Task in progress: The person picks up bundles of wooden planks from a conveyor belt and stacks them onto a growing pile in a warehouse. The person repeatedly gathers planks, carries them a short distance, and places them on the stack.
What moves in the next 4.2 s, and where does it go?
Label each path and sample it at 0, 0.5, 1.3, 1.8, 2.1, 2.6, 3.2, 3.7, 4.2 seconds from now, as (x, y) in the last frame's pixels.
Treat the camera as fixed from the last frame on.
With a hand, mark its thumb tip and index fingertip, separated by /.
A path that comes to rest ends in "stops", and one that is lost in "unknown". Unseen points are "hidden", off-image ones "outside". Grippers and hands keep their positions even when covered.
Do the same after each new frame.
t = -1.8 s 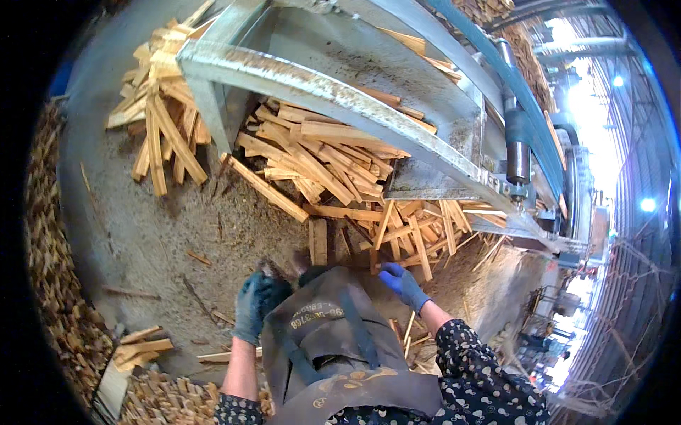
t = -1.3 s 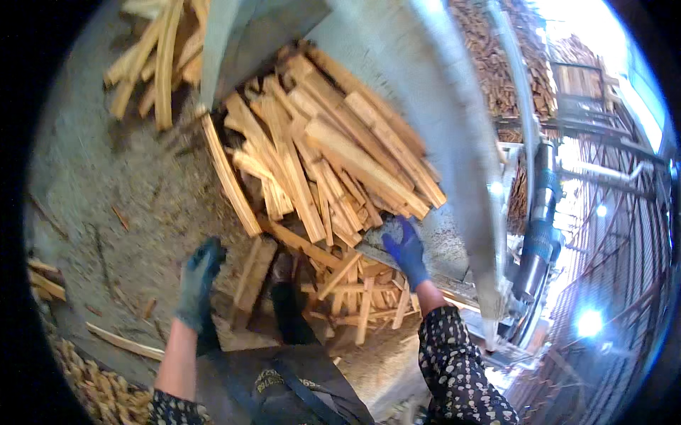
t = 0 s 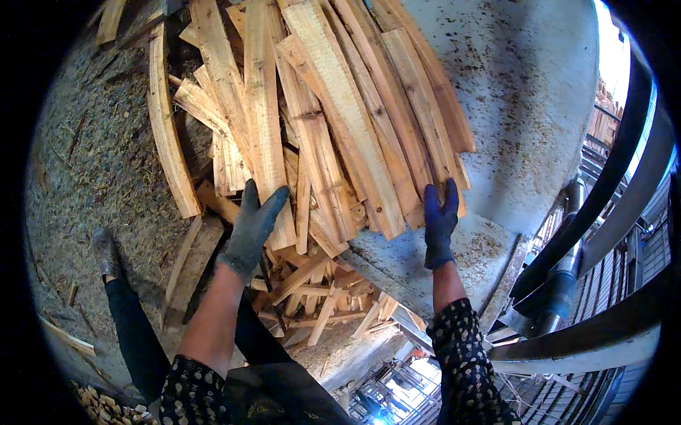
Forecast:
bundle of narrow pale planks: (319, 122) (334, 126) (287, 135) (234, 132) (217, 142) (222, 145) (219, 146) (191, 250) hidden
left hand: (285, 190)/(263, 179) (306, 193)/(280, 175) (274, 191)/(258, 179) (238, 216)/(190, 184) (214, 208)/(182, 177) (201, 190)/(182, 173) (210, 211)/(201, 194) (261, 322)/(248, 282) outside/(237, 410)
right hand: (428, 188)/(449, 179) (395, 232)/(402, 215) (379, 205)/(385, 194) (262, 242)/(265, 227) (288, 247)/(295, 223) (233, 232)/(263, 199) (227, 231)/(241, 204) (285, 306)/(295, 271) outside/(230, 402)

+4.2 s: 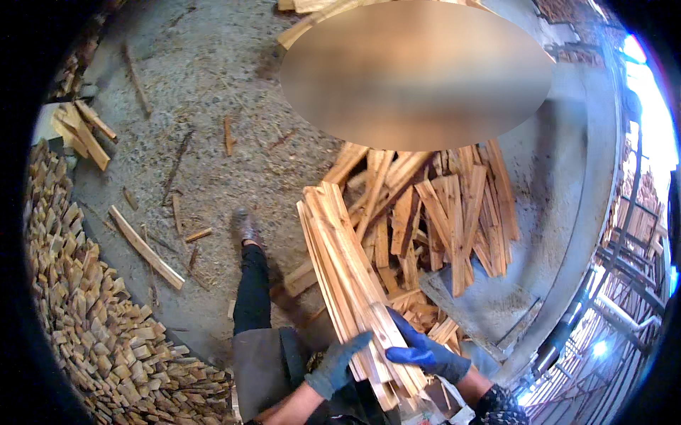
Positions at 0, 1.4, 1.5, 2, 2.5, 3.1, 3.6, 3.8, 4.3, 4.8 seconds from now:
bunch of dark bark-covered strips: hidden hidden hidden hidden (416, 171) (416, 171) (416, 171) (411, 183) (395, 194) (390, 188)

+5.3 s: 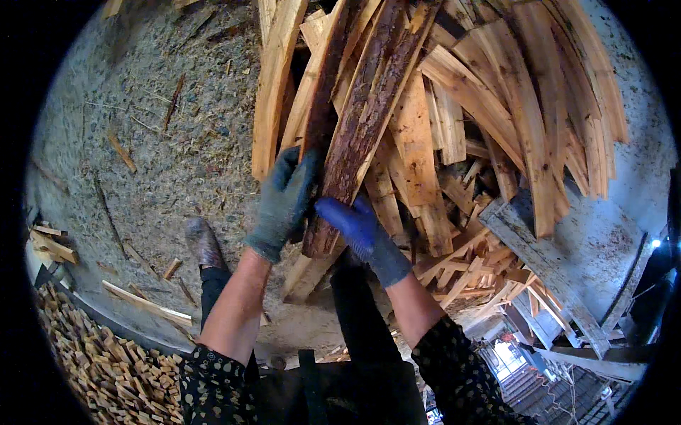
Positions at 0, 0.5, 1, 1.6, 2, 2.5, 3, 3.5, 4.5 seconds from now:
bunch of dark bark-covered strips: (360, 117) (422, 164) (451, 348) hidden hidden hidden hidden hidden hidden
bundle of wide orange planks: (410, 143) (410, 143) (410, 143) (384, 130) (378, 135) (405, 237) (282, 82) (299, 108) (260, 321)
left hand: (311, 155)/(312, 152) (373, 267)/(376, 241) (362, 169)/(340, 153) (375, 160)/(372, 156) (387, 158)/(388, 154) (423, 302)/(398, 264) (284, 125)/(246, 89) (307, 194)/(262, 138) (298, 361)/(301, 325)
right hand: (318, 204)/(317, 180) (399, 313)/(403, 294) (455, 299)/(471, 275) (431, 209)/(433, 193) (393, 192)/(399, 163) (436, 325)/(435, 301) (291, 167)/(305, 134) (317, 211)/(318, 193) (342, 338)/(334, 311)

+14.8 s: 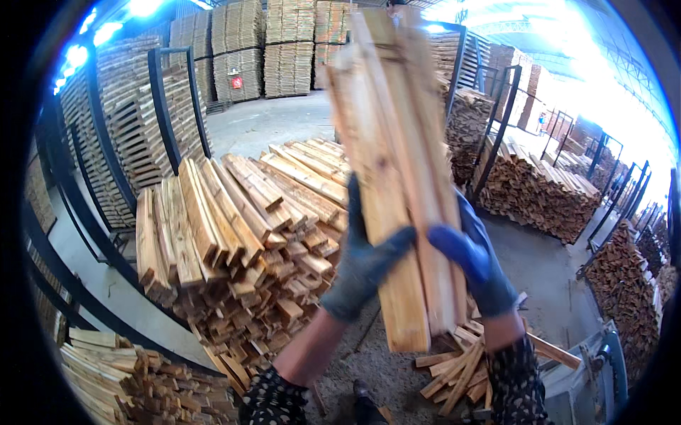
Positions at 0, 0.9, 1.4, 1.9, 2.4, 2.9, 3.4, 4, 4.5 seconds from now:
bundle of broad knotty planks: (399, 181) (359, 174) (351, 180) hidden hidden hidden hidden hidden hidden
left hand: (413, 230)/(352, 175) (388, 234)/(384, 203) (345, 219)/(347, 195) (385, 287)/(392, 269) outside outside outside outside outside
right hand: (439, 232)/(439, 186) (377, 226)/(381, 218) (365, 255)/(376, 239) outside outside outside outside outside outside

